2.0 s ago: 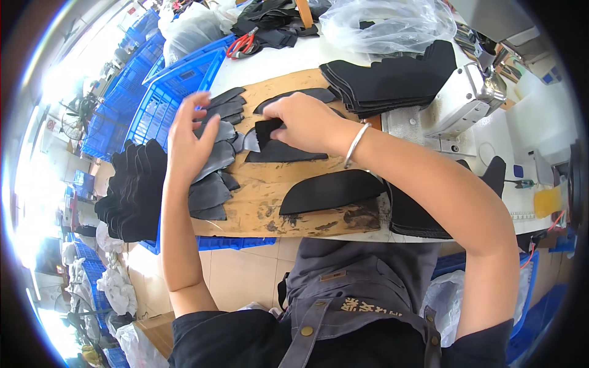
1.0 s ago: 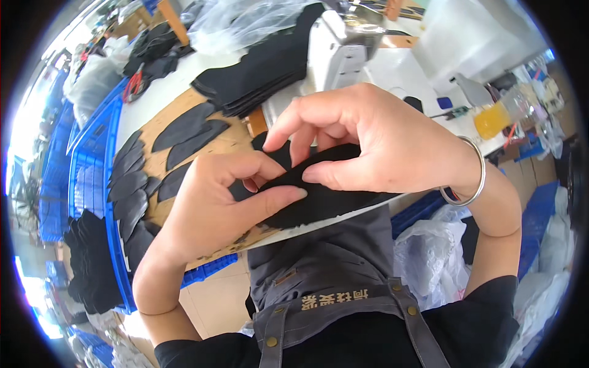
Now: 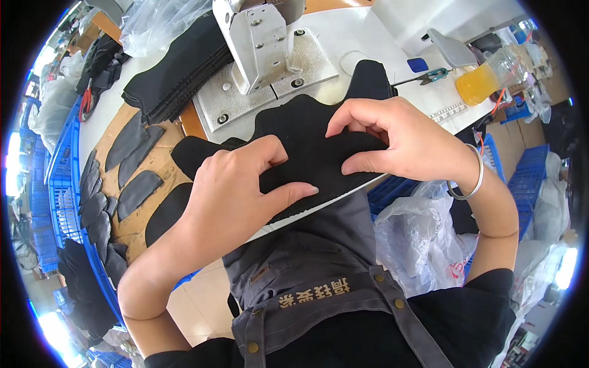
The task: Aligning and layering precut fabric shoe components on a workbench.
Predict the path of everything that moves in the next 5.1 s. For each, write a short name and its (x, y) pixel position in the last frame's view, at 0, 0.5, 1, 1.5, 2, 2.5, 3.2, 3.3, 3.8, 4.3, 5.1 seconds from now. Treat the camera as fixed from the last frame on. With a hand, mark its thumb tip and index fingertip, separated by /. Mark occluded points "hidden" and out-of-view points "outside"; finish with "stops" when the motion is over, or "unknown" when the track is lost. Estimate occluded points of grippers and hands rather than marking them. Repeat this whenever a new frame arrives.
black half-moon fabric piece: (319, 163) (321, 164) (302, 176) (300, 181) (331, 166) (335, 166) (329, 169) (328, 162) hidden hidden hidden
large black scalloped shoe upper panel: (296, 140) (296, 140) (296, 140) (296, 140) (296, 140) (296, 140) (292, 147) (290, 141) (82, 91) (189, 51) (189, 51)
black half-moon piece with gray backing: (139, 155) (139, 155) (139, 155) (139, 155) (139, 155) (139, 155) (139, 155) (139, 155) (139, 155) (139, 155) (146, 131)
left hand: (301, 190)/(268, 175) (301, 193)/(270, 174) (274, 197)/(237, 193) (278, 196)/(240, 195) (323, 230)/(316, 174) (309, 215)/(334, 176) (307, 226)/(301, 154) (309, 211)/(295, 142) (61, 174)/(51, 136) (135, 112)/(133, 105) (146, 143)/(145, 111)
right hand: (346, 172)/(342, 139) (352, 172)/(338, 136) (348, 186)/(345, 132) (344, 181)/(340, 128) (350, 160)/(352, 126) (364, 146)/(362, 127) (383, 167)/(357, 125) (386, 158)/(362, 120) (378, 168)/(377, 143) (367, 191)/(355, 183) (170, 145)/(165, 139)

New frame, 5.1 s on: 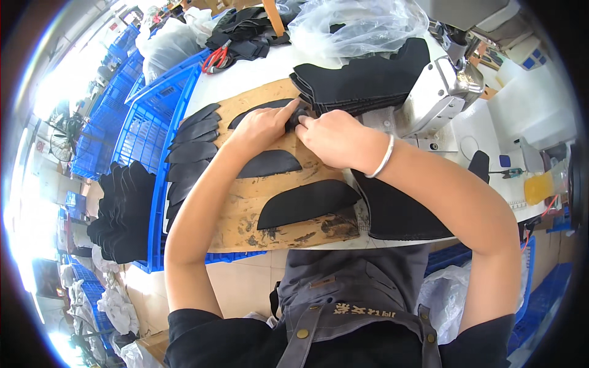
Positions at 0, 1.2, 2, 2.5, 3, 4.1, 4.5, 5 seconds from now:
black half-moon piece with gray backing: (296, 118) (251, 133) (257, 117) (268, 105) (274, 105) (435, 140) (453, 142) (459, 138)
glossy dark gray half-moon piece: hidden hidden hidden (253, 140) (253, 140) (363, 129) (401, 150) (333, 134)
left hand: (281, 127)/(294, 100) (232, 123)/(223, 118) (258, 94)/(261, 113) (258, 107)/(268, 104) (271, 118)/(270, 108) (235, 102)/(244, 104) (297, 111)/(297, 91) (317, 133)/(317, 124)
right hand: (314, 141)/(310, 134) (279, 139)/(284, 131) (242, 143)/(260, 122) (263, 108)/(281, 105) (281, 113)/(271, 91) (468, 156)/(468, 119) (460, 163)/(460, 110) (503, 165)/(503, 116)

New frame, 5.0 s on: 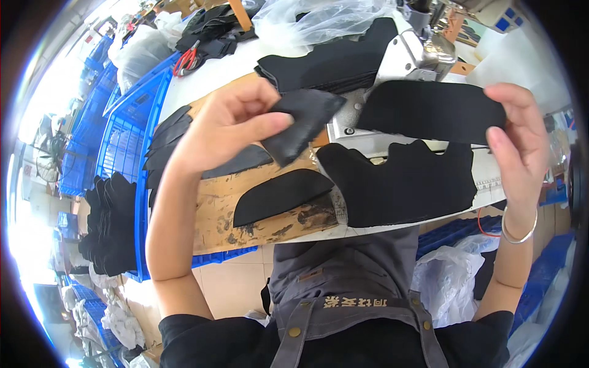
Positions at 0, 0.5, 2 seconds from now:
black half-moon piece with gray backing: (433, 110) (450, 148) (422, 201)
glossy dark gray half-moon piece: (299, 121) (238, 171) (292, 164)
left hand: (282, 122)/(282, 113) (244, 177)/(237, 162) (395, 218)/(361, 211)
right hand: (487, 138)/(483, 85) (472, 161)/(469, 126) (439, 208)/(448, 176)

